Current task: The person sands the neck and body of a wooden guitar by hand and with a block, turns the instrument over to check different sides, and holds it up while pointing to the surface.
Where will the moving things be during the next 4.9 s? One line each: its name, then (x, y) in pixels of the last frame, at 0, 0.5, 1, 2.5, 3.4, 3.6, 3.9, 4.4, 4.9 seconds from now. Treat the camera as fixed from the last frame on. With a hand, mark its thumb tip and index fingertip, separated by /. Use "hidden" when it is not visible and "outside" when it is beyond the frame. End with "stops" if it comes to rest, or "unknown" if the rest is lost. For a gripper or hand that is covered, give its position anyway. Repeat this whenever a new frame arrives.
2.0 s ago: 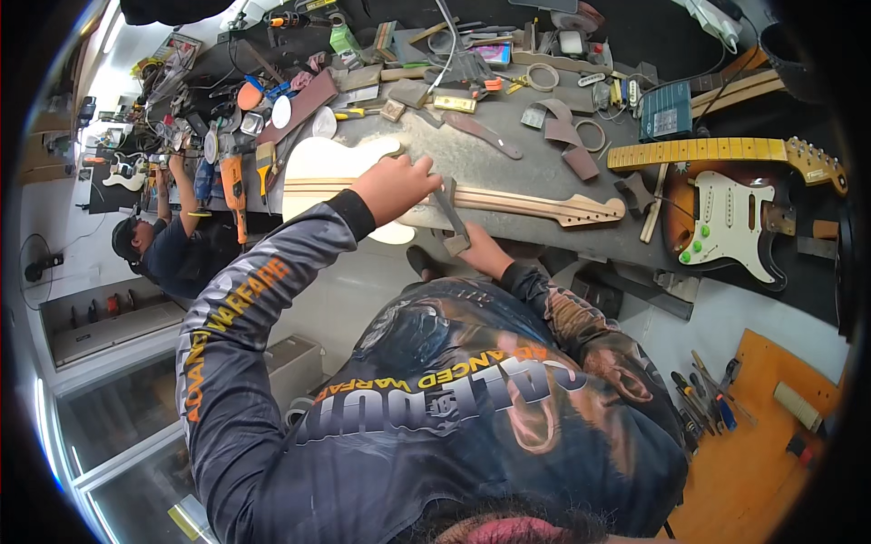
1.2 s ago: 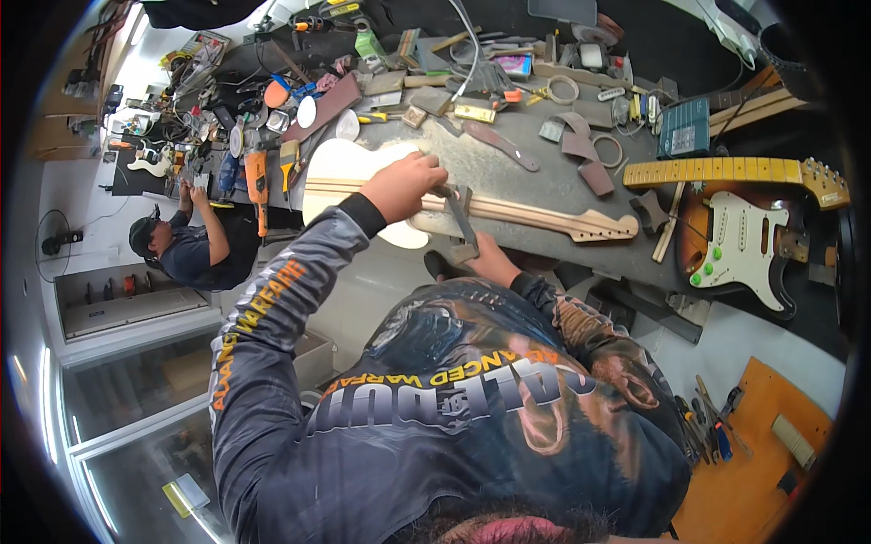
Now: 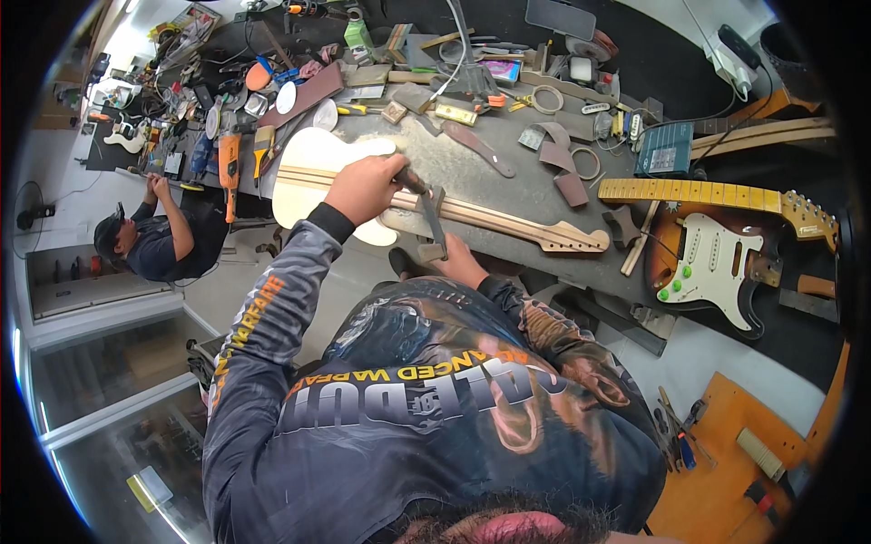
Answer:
metal bar clamp: (431, 218) (427, 219) (426, 219) (535, 137) (560, 131) (578, 111) (599, 112) (566, 120) (579, 122)
left hand: (403, 180)/(402, 163) (408, 183)/(402, 170) (401, 173)/(388, 167) (522, 108)/(510, 106) (548, 82)/(535, 72) (551, 62)/(540, 48) (489, 142)/(490, 129) (377, 239)/(379, 235) (376, 267)/(377, 265)
right hand: (427, 257)/(436, 236) (430, 256)/(432, 233) (440, 256)/(431, 238) (563, 133)/(558, 126) (594, 107)/(586, 111) (626, 73)/(611, 79) (643, 60)/(626, 65) (617, 82)/(602, 84) (626, 76)/(611, 79)

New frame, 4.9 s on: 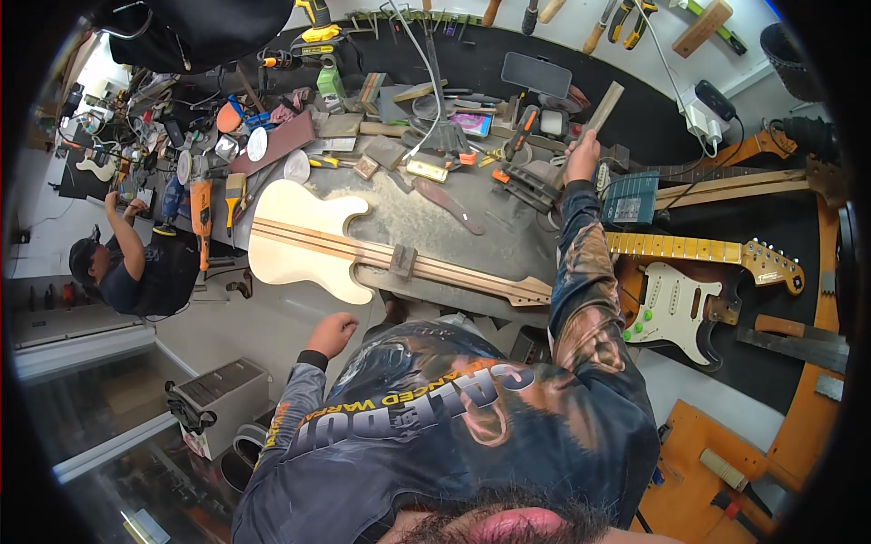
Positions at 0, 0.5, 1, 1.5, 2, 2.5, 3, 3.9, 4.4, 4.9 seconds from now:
unfinished wooden guitar: (367, 253) (367, 253) (327, 252) (336, 262) (250, 301) (194, 290) (213, 280) (265, 316) (267, 319) (309, 306)
small dark block: (403, 260) (403, 260) (448, 233) (539, 253) stops
left hand: (354, 322)/(355, 319) (347, 290)/(346, 286) (376, 256)/(388, 241) (368, 256)/(381, 240) (296, 246)/(298, 223) (259, 269)/(248, 252) (235, 228)/(228, 214) (263, 246)/(248, 226) (276, 275)/(260, 254) (283, 277)/(269, 257)
right hand: (595, 126)/(580, 127) (538, 180)/(547, 168) (450, 237)/(463, 216) (496, 298)/(497, 266) (439, 263)/(434, 254) (311, 273)/(298, 259) (349, 351)/(360, 324) (435, 300)/(445, 289) (408, 310)/(386, 283) (489, 319)/(488, 298)

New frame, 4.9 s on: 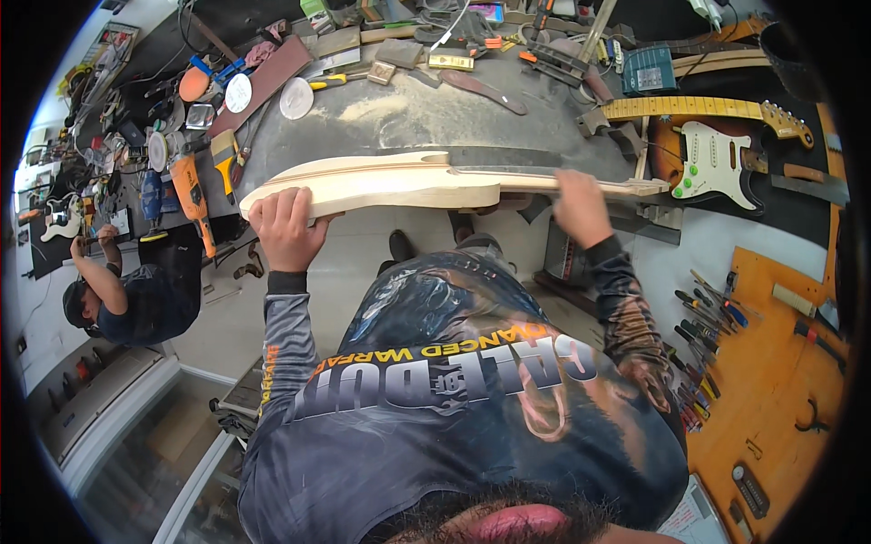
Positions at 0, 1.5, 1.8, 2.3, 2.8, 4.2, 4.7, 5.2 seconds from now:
unfinished wooden guitar: (449, 181) (446, 177) (444, 179) (441, 184) (435, 207) (487, 312) stops
left hand: (328, 207)/(308, 187) (344, 200)/(308, 185) (342, 212)/(313, 196) (420, 195)/(410, 161) (383, 174)/(378, 134) (346, 262)/(370, 258) (350, 261)/(381, 264) (346, 266)/(366, 264)
right hand: (561, 193)/(556, 172) (504, 166)/(505, 168) (499, 190)/(490, 186) (499, 191)/(493, 175) (501, 239)/(505, 216) (530, 362)/(549, 336) (544, 384)/(565, 373) (542, 369)/(548, 355)

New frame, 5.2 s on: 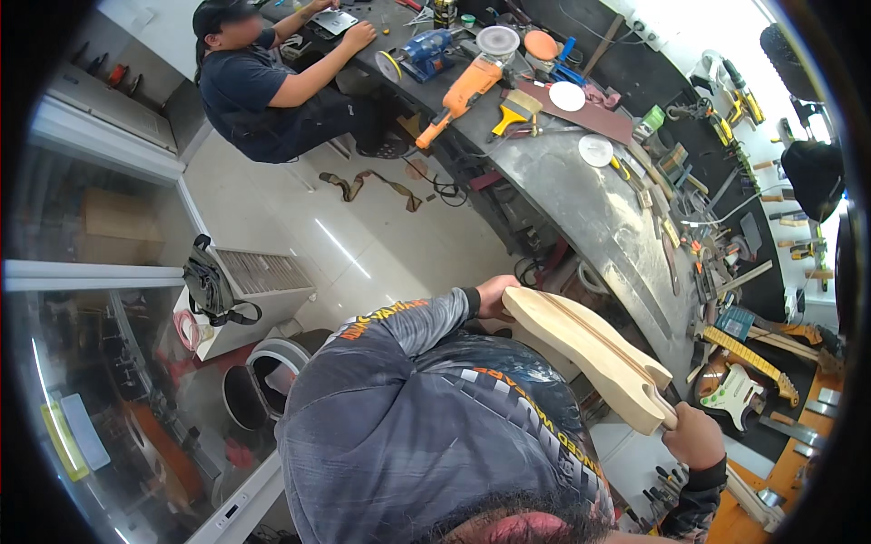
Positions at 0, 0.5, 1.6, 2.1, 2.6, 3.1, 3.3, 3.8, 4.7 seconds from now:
unfinished wooden guitar: (642, 388) (644, 372) (645, 371) (648, 370) (658, 357) (663, 350) (664, 353) (665, 361) (732, 372)
left hand: (521, 280)/(530, 293) (516, 277)/(524, 294) (513, 254)/(532, 285) (499, 230)/(518, 262) (514, 183)/(529, 209) (516, 178)/(530, 205) (516, 176)/(529, 203) (521, 178)/(532, 203) (678, 274)/(688, 257)
right hand: (674, 429)/(680, 422) (679, 419)/(683, 414) (675, 418)/(690, 408) (679, 411)/(688, 399) (683, 403)/(689, 390) (685, 401)/(690, 388) (687, 401)/(691, 388) (685, 403)/(686, 389) (763, 406)/(773, 386)

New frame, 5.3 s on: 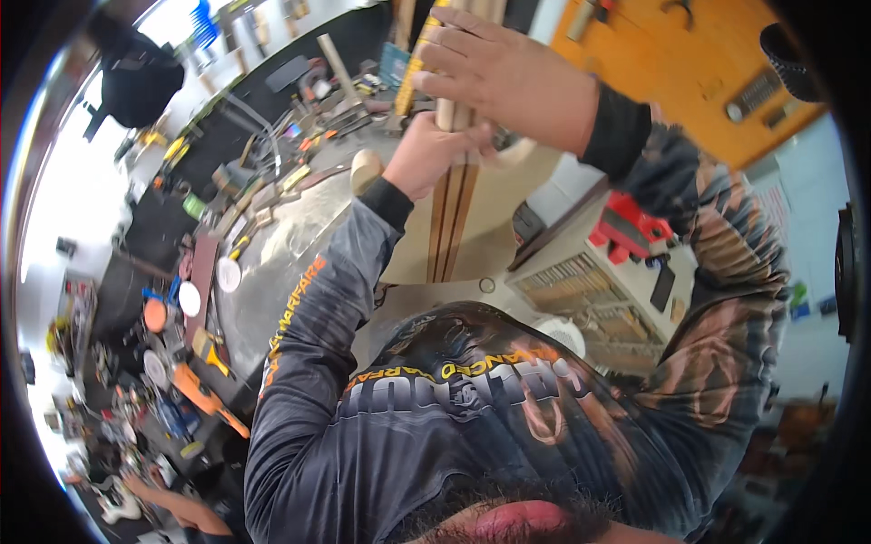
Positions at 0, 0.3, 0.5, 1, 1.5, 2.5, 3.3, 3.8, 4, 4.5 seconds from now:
unfinished wooden guitar: (456, 170) (468, 138) (487, 154) (605, 277) (619, 310) (535, 338) (516, 350) (524, 349) (521, 345) (502, 342)
left hand: (490, 131)/(492, 128) (462, 73)/(479, 93) (453, 56)/(490, 87) (619, 181)/(632, 219) (633, 255)/(641, 269) (509, 286)/(524, 288) (474, 293)/(491, 296) (481, 299)/(497, 299) (487, 305)/(505, 299) (462, 283)/(481, 283)
right hand: (472, 96)/(440, 84) (458, 251)/(459, 207) (566, 256)/(597, 237) (655, 347)/(689, 340) (642, 378)/(678, 363) (631, 433)/(620, 416) (618, 435)/(612, 420) (612, 430)/(603, 418) (608, 428)/(599, 413) (617, 439)/(621, 414)

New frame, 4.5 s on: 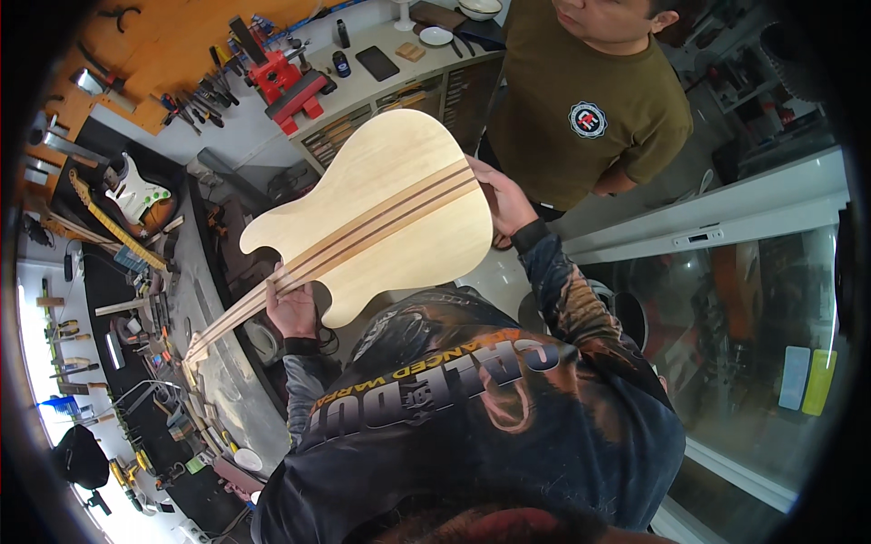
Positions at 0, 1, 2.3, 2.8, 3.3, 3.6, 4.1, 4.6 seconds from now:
unfinished wooden guitar: (310, 265) (292, 257) (295, 239) (320, 238) (317, 233) (310, 234) (271, 258) (276, 268)
left hand: (268, 277)/(279, 258) (249, 282)/(266, 266) (267, 271)/(258, 230) (205, 273)/(217, 247) (201, 261)/(213, 243) (184, 266)/(202, 252) (183, 288)/(187, 280) (184, 298)/(196, 291)
right hand: (478, 167)/(455, 153) (470, 157)/(444, 150) (464, 165)/(448, 159) (492, 161)/(474, 164) (492, 164)/(473, 170) (500, 146)/(476, 143) (456, 168)/(440, 163) (462, 153)/(452, 151)

